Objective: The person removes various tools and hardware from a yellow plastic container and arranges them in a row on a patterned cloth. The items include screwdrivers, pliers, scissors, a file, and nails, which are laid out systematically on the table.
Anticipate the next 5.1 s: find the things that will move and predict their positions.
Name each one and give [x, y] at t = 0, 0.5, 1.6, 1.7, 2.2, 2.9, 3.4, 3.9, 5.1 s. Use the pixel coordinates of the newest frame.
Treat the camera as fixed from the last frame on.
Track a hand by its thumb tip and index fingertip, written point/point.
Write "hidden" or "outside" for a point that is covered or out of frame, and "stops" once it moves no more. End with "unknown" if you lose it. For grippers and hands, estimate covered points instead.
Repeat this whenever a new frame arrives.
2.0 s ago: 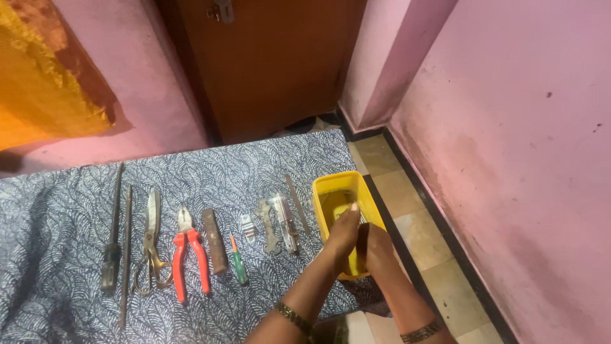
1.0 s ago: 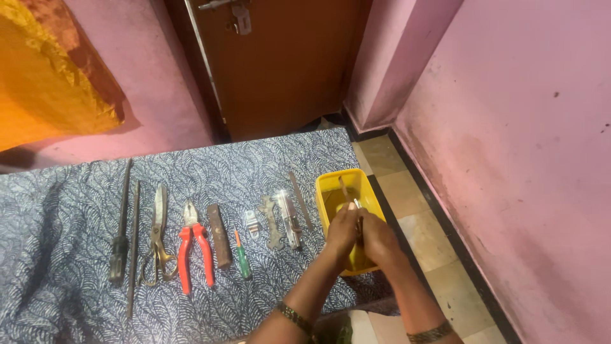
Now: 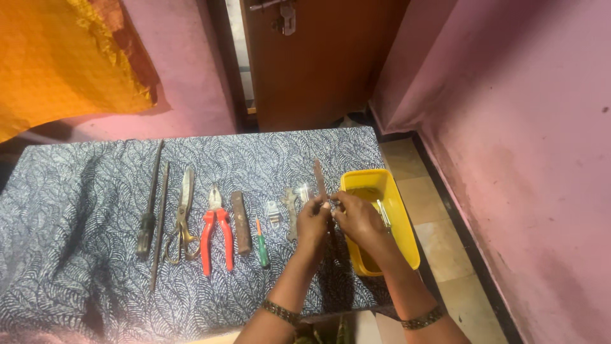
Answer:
yellow plastic container: [378, 222] [377, 224] [367, 177] [365, 167] [348, 147] stops
long rusty hacksaw blade: [325, 201] [327, 210] [336, 206] [335, 203] [335, 199] [343, 194] [350, 189] [352, 197] [352, 197]
left hand: [327, 208]/[325, 200] [331, 213]/[326, 206] [337, 215]/[335, 208] [337, 218]/[334, 210] [344, 223]/[341, 213] [343, 217]/[343, 205] [341, 224]/[336, 205] [335, 224]/[326, 206] [367, 145]/[361, 141]
right hand: [335, 212]/[336, 197] [356, 201]/[355, 186] [376, 143]/[373, 138] [371, 136]/[364, 128] [344, 124]/[336, 109] [349, 219]/[343, 215] [351, 214]/[350, 202] [337, 219]/[332, 209] [368, 138]/[367, 139]

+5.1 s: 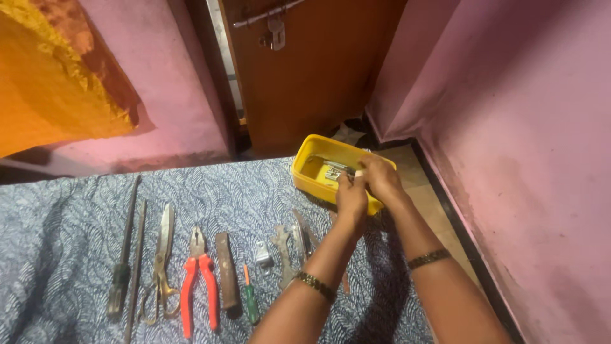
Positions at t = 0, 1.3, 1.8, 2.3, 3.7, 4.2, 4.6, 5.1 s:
black-handled screwdriver: [347, 169] [356, 187] [351, 181] [353, 208] [352, 252] [358, 251] [359, 255] [364, 264]
small dark screwdriver: hidden hidden hidden hidden [346, 266] [350, 263] [350, 261] [350, 249]
left hand: [361, 175]/[355, 168] [355, 198]/[359, 185] [349, 193]/[351, 180] [364, 227]/[360, 208] [358, 273]/[349, 248] [362, 273]/[354, 251] [361, 268]/[350, 250] [343, 208]/[333, 196]
right hand: [362, 163]/[361, 163] [360, 204]/[358, 189] [357, 191]/[355, 175] [364, 220]/[359, 201] [358, 263]/[356, 254] [362, 260]/[365, 251] [363, 256]/[365, 248] [355, 205]/[357, 186]

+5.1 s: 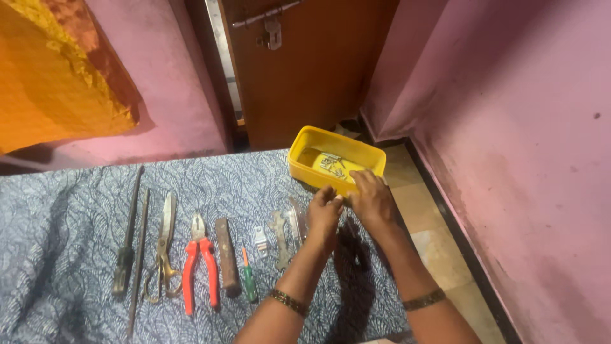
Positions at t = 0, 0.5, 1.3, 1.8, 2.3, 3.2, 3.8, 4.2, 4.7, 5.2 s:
yellow plastic container: [336, 162] [335, 160] [316, 187] [319, 222] [315, 217] [252, 171] stops
bunch of steel nails: [332, 165] [332, 165] [332, 165] [332, 165] [306, 239] [249, 189] [255, 187] [255, 194] [261, 191] [263, 189]
left hand: [339, 197]/[330, 187] [326, 192]/[319, 183] [307, 215]/[304, 205] [284, 225]/[287, 217] [279, 222]/[282, 217] [237, 189]/[245, 185] [221, 172]/[212, 158] [231, 185]/[228, 179] [247, 178]/[241, 178] [246, 193]/[249, 187]
right hand: [351, 192]/[352, 174] [354, 190]/[348, 182] [328, 230]/[324, 217] [312, 246]/[298, 204] [305, 237]/[289, 218] [250, 189]/[245, 180] [255, 188]/[255, 181] [255, 192]/[255, 183] [256, 175]/[261, 170] [255, 174]/[259, 172]

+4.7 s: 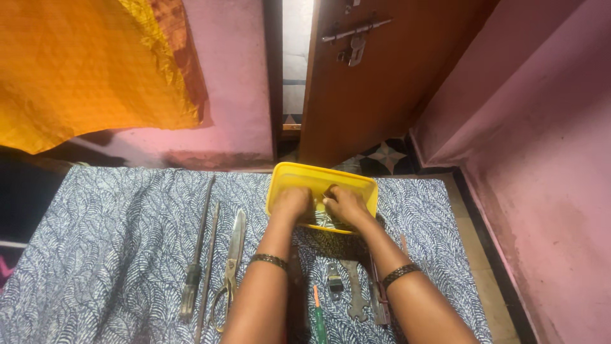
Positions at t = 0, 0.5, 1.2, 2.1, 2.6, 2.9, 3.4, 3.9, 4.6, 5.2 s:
bunch of steel nails: [321, 214] [323, 212] [321, 210] [391, 267] [395, 316] [396, 318] [360, 333] [347, 341] [345, 332] [349, 343]
left hand: [315, 202]/[306, 200] [311, 217]/[312, 210] [302, 189]/[300, 191] [385, 272]/[380, 273] [390, 314]/[382, 313] [394, 316]/[387, 315] [355, 339]/[350, 339] outside outside [347, 340]/[350, 336]
right hand: [325, 200]/[329, 194] [325, 200]/[327, 197] [320, 212]/[327, 207] [401, 262]/[399, 267] [400, 318]/[402, 321] [399, 322]/[394, 326] [366, 343]/outside [351, 343]/[355, 338] [355, 330]/[355, 319] outside/[356, 337]

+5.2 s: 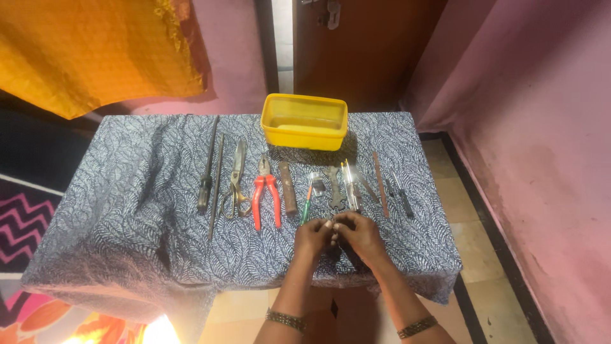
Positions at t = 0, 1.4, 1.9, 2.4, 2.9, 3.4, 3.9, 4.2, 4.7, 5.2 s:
bunch of steel nails: [332, 227] [329, 223] [320, 227] [335, 224] [329, 225] [327, 226] [328, 228] [329, 227] [336, 228] [331, 225]
left hand: [329, 221]/[332, 222] [318, 223]/[316, 223] [316, 227]/[311, 221] [331, 228]/[327, 221] [325, 228]/[317, 223] [321, 230]/[316, 225] [322, 231]/[317, 227] [322, 232]/[318, 227] [335, 226]/[333, 219] [326, 236]/[313, 212]
right hand: [336, 226]/[336, 218] [339, 224]/[340, 216] [324, 224]/[325, 218] [343, 216]/[342, 215] [355, 230]/[348, 226] [342, 232]/[348, 232] [333, 248]/[340, 248] [340, 221]/[346, 221] [344, 231]/[343, 224] [341, 226]/[343, 221]

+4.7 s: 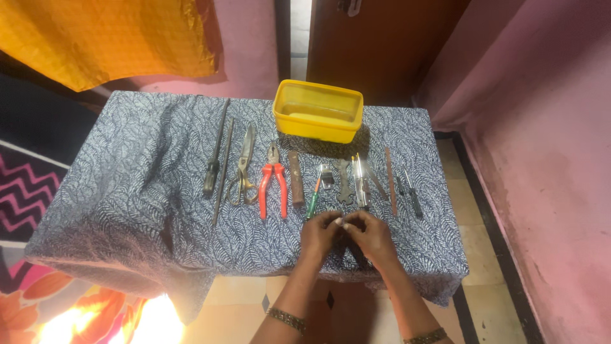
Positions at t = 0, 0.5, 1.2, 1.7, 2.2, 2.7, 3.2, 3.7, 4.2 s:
yellow plastic container: [318, 111] [318, 111] [318, 111] [318, 111] [315, 98] [312, 107] [277, 156] [251, 210] [242, 227]
left hand: [338, 221]/[337, 213] [328, 229]/[316, 204] [320, 219]/[311, 204] [322, 190]/[317, 180] [320, 145]/[314, 141] [304, 133]/[301, 129] [244, 148]/[240, 140] [220, 187]/[229, 183] [215, 203]/[229, 205]
right hand: [347, 226]/[346, 219] [344, 220]/[346, 215] [341, 222]/[342, 216] [343, 181]/[342, 175] [337, 125]/[333, 104] [327, 137]/[324, 132] [278, 180]/[272, 165] [244, 212]/[228, 193] [235, 226]/[229, 221]

